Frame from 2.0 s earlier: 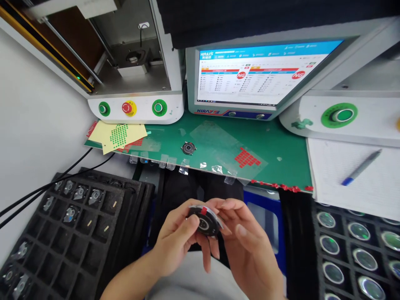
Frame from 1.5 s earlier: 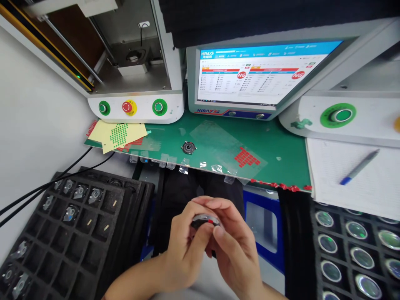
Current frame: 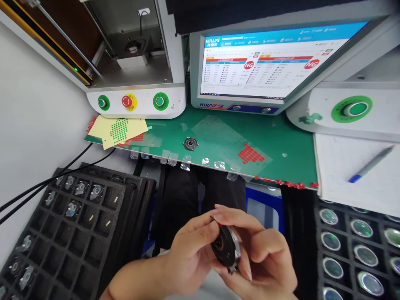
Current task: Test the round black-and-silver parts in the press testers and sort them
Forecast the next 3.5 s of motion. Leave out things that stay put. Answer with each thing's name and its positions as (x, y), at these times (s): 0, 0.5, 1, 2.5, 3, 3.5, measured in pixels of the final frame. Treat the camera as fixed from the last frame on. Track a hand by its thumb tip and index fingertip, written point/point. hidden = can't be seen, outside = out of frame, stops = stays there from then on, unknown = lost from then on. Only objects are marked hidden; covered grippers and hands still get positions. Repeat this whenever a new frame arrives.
round black-and-silver part: (226, 246) (229, 262) (230, 263) (263, 201) (255, 194) (259, 136)
round black-and-silver part: (191, 143) (191, 143) (191, 143) (192, 138) (193, 139) (215, 138)
left hand: (218, 216)/(235, 246) (216, 225)/(250, 253) (217, 231)/(238, 247) (187, 144)/(195, 137) (186, 143)/(193, 139) (223, 132)/(223, 135)

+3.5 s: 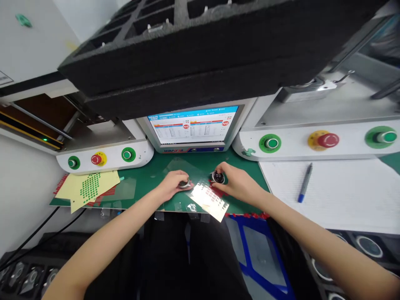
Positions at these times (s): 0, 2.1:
round black-and-silver part: (218, 177) (243, 190)
round black-and-silver part: (184, 183) (150, 191)
left hand: (190, 177)/(190, 179) (93, 136)/(91, 136)
right hand: (215, 182)/(219, 176) (303, 161)/(306, 143)

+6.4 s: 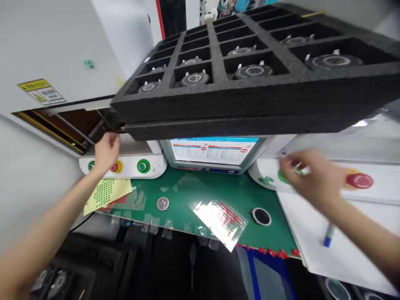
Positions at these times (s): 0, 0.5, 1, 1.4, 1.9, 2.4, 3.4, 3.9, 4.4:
round black-and-silver part: (163, 203) (165, 205) (180, 207) outside outside outside outside outside (149, 290)
right hand: (269, 150)/(282, 157) (205, 174)/(211, 175) unknown

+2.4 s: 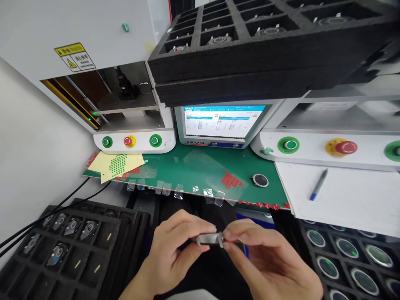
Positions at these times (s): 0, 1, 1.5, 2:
round black-and-silver part: (210, 239) (221, 249) (227, 257) (173, 212)
left hand: (208, 246)/(217, 231) (218, 254)/(231, 238) (219, 256)/(237, 236) (174, 213)/(175, 201)
right hand: (227, 239)/(240, 246) (244, 254)/(251, 264) unknown

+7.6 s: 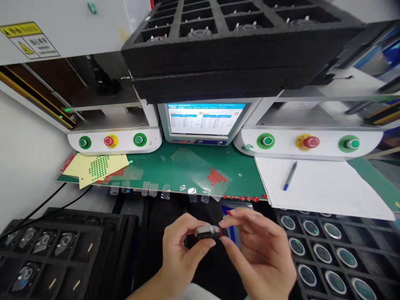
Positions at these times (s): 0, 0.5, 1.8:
round black-and-silver part: (207, 232) (213, 242) (212, 246)
left hand: (216, 235)/(214, 233) (223, 252)/(216, 241) (222, 257)/(218, 242)
right hand: (229, 233)/(252, 217) (231, 241)/(257, 230) (232, 250)/(246, 237)

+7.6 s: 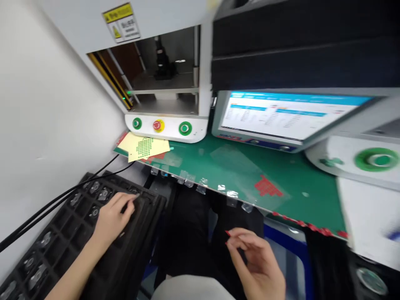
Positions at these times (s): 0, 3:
small red sticker: (227, 232) (242, 237)
left hand: (130, 200)/(135, 198) (141, 180)/(144, 181)
right hand: (232, 244)/(238, 241) (247, 244)/(252, 244)

